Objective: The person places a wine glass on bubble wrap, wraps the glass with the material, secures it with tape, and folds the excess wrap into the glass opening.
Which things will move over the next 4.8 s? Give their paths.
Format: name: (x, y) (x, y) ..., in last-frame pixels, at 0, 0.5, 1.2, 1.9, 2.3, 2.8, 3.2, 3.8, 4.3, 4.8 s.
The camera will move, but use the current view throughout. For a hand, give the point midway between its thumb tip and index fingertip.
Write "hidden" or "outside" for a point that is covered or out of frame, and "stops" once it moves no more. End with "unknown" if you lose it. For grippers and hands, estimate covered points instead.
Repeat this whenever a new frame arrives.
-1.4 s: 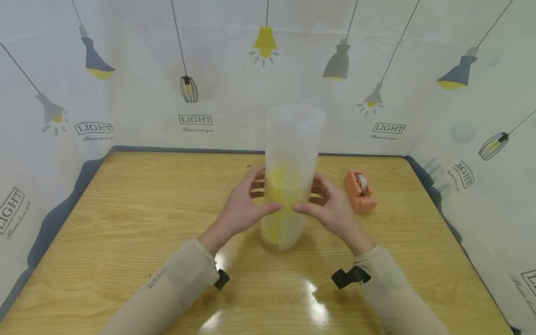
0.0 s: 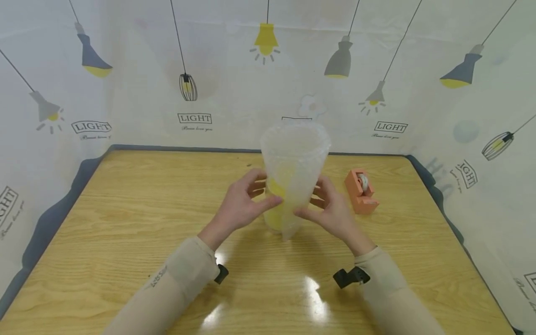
left hand: (279, 187) (279, 186) (277, 175) (277, 172) (276, 172) (276, 175) (270, 177) (278, 182) (282, 172) (282, 174)
right hand: (300, 191) (300, 183) (298, 180) (299, 181) (302, 171) (299, 173) (300, 176) (299, 179) (300, 180) (306, 177)

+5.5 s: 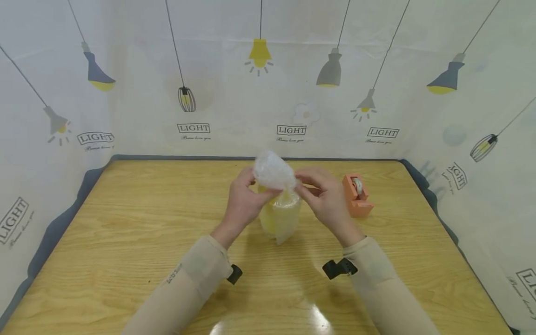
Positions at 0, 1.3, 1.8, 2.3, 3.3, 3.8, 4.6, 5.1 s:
left hand: (277, 177) (276, 181) (277, 183) (276, 186) (276, 202) (275, 196) (274, 207) (275, 209)
right hand: (294, 181) (287, 189) (288, 188) (294, 185) (281, 199) (281, 202) (285, 194) (283, 198)

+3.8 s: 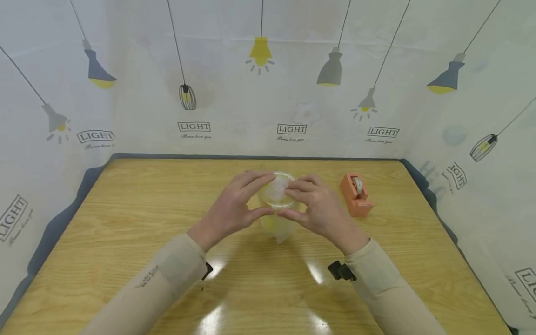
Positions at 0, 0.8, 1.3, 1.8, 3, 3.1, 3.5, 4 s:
left hand: (275, 195) (274, 206) (274, 208) (274, 205) (274, 203) (273, 202) (263, 195) (247, 194)

